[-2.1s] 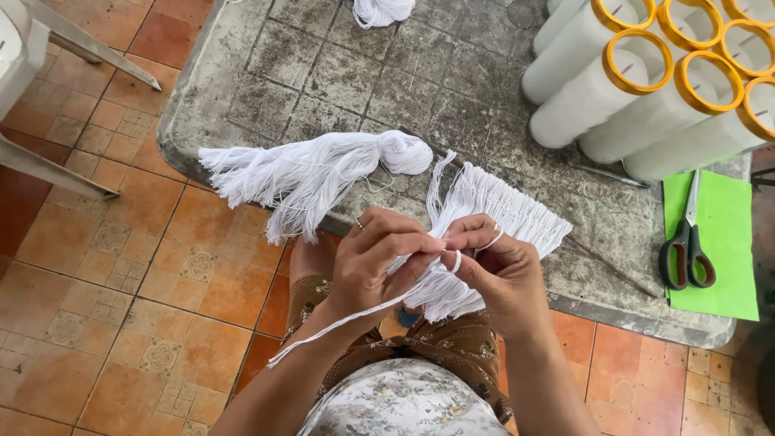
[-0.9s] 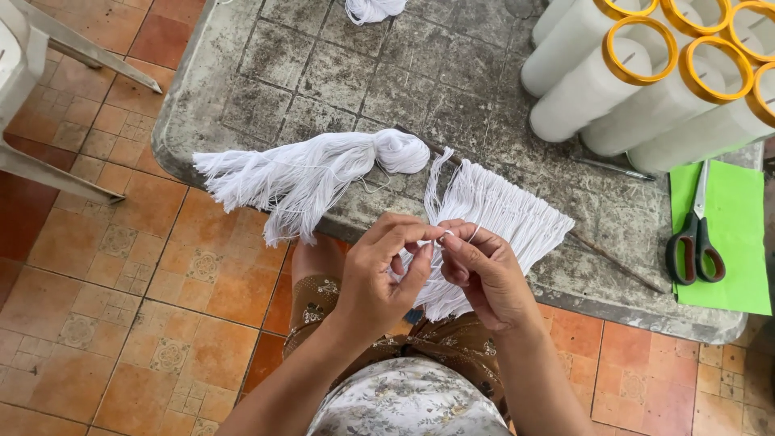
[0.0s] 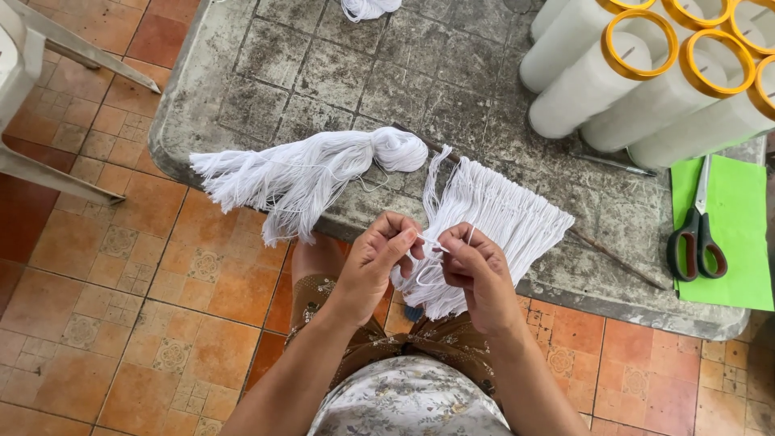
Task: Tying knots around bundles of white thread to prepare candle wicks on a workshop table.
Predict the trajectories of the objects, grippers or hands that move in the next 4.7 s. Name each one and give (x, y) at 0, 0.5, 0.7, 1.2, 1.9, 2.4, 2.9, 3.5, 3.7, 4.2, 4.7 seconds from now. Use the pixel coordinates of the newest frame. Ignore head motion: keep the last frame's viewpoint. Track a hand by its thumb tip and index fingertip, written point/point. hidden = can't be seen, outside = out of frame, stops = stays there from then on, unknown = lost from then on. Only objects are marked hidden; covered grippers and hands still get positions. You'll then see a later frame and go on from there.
bunch of white wick strands: (434, 246) (434, 241) (427, 244) (429, 243) (437, 233) (460, 249) (459, 247) (459, 245) (458, 246) (457, 246) (463, 251)
left hand: (411, 233)/(415, 240) (416, 243)/(415, 255) (411, 242)/(412, 251) (420, 247)/(421, 254) (429, 230)/(428, 230) (454, 257)/(452, 256) (455, 250)/(446, 251) (454, 251)/(449, 253) (456, 253)/(449, 256) (457, 254)/(449, 257) (441, 254)/(433, 236)
right hand: (450, 242)/(439, 248) (429, 254)/(420, 246) (422, 255)/(422, 251) (430, 244)/(434, 239) (456, 234)/(439, 258) (477, 219)/(434, 215) (481, 218)/(431, 220) (472, 222)/(428, 213) (470, 225)/(427, 216) (473, 222)/(426, 212) (494, 222)/(449, 200)

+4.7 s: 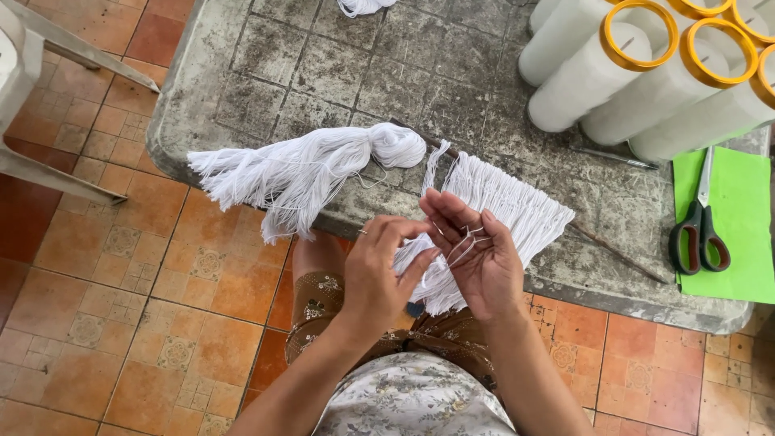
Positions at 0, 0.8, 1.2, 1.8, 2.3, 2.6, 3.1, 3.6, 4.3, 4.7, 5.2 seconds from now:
bunch of white wick strands: (460, 247) (469, 245) (465, 241) (435, 236) (449, 254) (448, 253) (429, 247) (418, 212) (401, 200) (401, 200) (397, 209)
knotted skein of white thread: (310, 163) (310, 163) (310, 163) (310, 163) (310, 163) (310, 163) (310, 163) (290, 174) stops
left hand: (438, 250)/(430, 232) (454, 249)/(448, 247) (451, 257)/(449, 263) (444, 252)/(438, 240) (444, 258)/(441, 266) (447, 260)/(445, 264) (372, 249)/(380, 237) (365, 180)/(365, 151) (353, 178)/(362, 158) (354, 179)/(364, 161) (354, 178)/(363, 153)
right hand: (491, 217)/(445, 195) (501, 221)/(439, 195) (518, 209)/(451, 186) (458, 226)/(420, 198) (473, 229)/(417, 215) (476, 226)/(422, 214) (528, 211)/(493, 201) (432, 180)/(428, 166) (398, 160)/(399, 158) (397, 167)/(403, 162) (398, 227)/(399, 222)

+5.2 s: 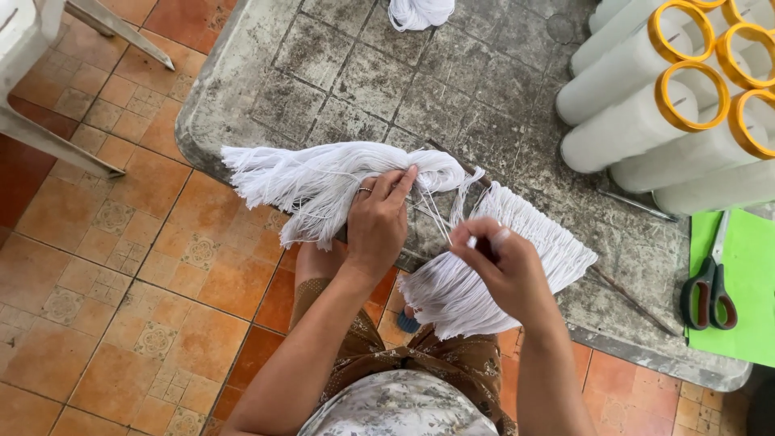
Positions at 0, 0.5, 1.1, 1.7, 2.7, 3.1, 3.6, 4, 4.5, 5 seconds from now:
bunch of white wick strands: (451, 235) (516, 308) (521, 246) (423, 232) (450, 259) (446, 263) (541, 247) (488, 258) (445, 263) (447, 266)
left hand: (400, 195)/(414, 171) (465, 234)/(487, 240) (402, 236)/(402, 219) (390, 244)/(391, 240) (448, 260)/(446, 261) (437, 252)/(436, 255) (428, 266)/(436, 268) (420, 255)/(424, 248) (442, 272)/(445, 264) (429, 282)/(431, 283)
right hand: (450, 253)/(451, 248) (502, 310)/(503, 307) (641, 254)/(639, 251) (421, 231)/(430, 230) (451, 274)/(463, 269) (446, 277)/(459, 271) (639, 222)/(654, 242) (537, 247)/(549, 235) (435, 268)/(433, 264) (440, 278)/(427, 275)

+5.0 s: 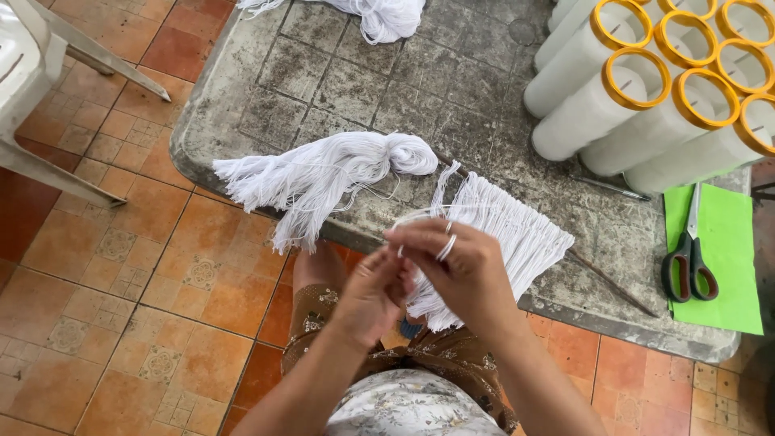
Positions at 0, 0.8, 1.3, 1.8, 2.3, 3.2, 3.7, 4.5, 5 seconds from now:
bunch of white wick strands: (412, 236) (432, 263) (442, 251) (443, 248) (431, 243) (451, 243) (453, 246) (476, 221) (428, 209)
left hand: (400, 256)/(402, 258) (447, 291)/(448, 298) (433, 244)/(430, 251) (442, 254)/(440, 252) (406, 230)/(414, 243) (439, 248)/(438, 238) (454, 258)/(445, 241) (393, 171)/(400, 150) (386, 188)/(396, 154)
right hand: (402, 244)/(388, 240) (448, 248)/(451, 249) (439, 264)/(443, 260) (454, 248)/(443, 254) (454, 245)/(445, 253) (479, 225)/(435, 211) (468, 228)/(432, 216) (544, 212)/(519, 238) (421, 178)/(424, 173)

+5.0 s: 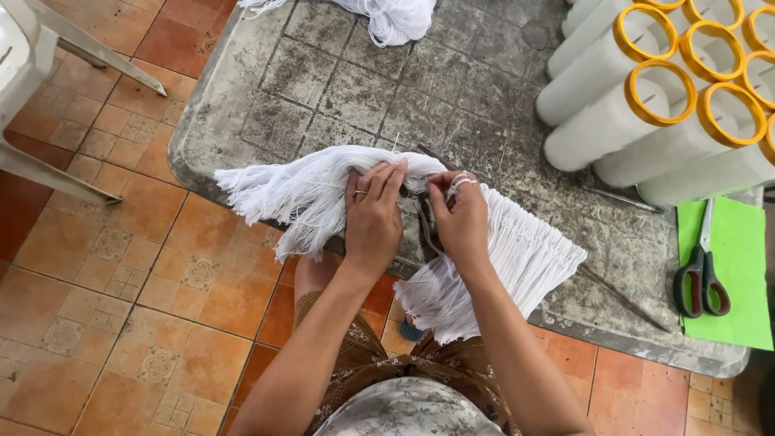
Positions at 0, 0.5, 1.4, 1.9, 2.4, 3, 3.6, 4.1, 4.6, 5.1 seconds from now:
bunch of white wick strands: (436, 220) (431, 215) (455, 228) (487, 246) (506, 234) (411, 231) (425, 235) (447, 233) (491, 215) (443, 247)
left hand: (393, 199)/(404, 164) (392, 195)/(406, 185) (390, 198)/(401, 184) (467, 242)/(495, 230) (392, 232)/(392, 224) (378, 246)/(380, 239) (416, 239)/(418, 236) (441, 254)/(440, 216) (372, 231)/(370, 236) (438, 262)/(426, 265)
right hand: (429, 189)/(433, 184) (429, 194)/(429, 196) (467, 251)/(469, 248) (473, 265)/(492, 267) (600, 234)/(605, 231) (404, 235)/(415, 228) (423, 239)/(432, 232) (428, 238)/(447, 232) (583, 199)/(601, 215) (440, 251)/(439, 242)

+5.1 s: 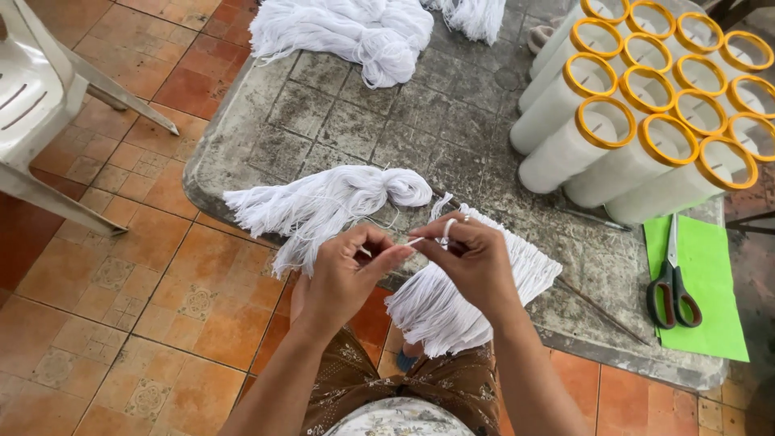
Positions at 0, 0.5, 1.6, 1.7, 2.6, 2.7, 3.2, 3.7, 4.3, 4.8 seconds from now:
bunch of white wick strands: (415, 241) (449, 254) (448, 254) (446, 252) (443, 262) (442, 273) (445, 248) (429, 269) (454, 263) (446, 266)
left hand: (411, 253)/(401, 258) (426, 293)/(425, 295) (437, 253)/(437, 253) (441, 252)/(441, 253) (438, 256)/(438, 256) (440, 256)/(438, 257) (432, 249)/(430, 250) (436, 270)/(437, 261) (452, 306)/(443, 308) (440, 256)/(444, 260)
right hand: (413, 245)/(412, 237) (449, 251)/(441, 245) (463, 254)/(448, 238) (444, 266)/(443, 247) (449, 260)/(446, 283) (441, 273)/(448, 299) (430, 264)/(433, 235) (436, 276)/(436, 265) (456, 259)/(454, 255) (448, 269)/(447, 267)

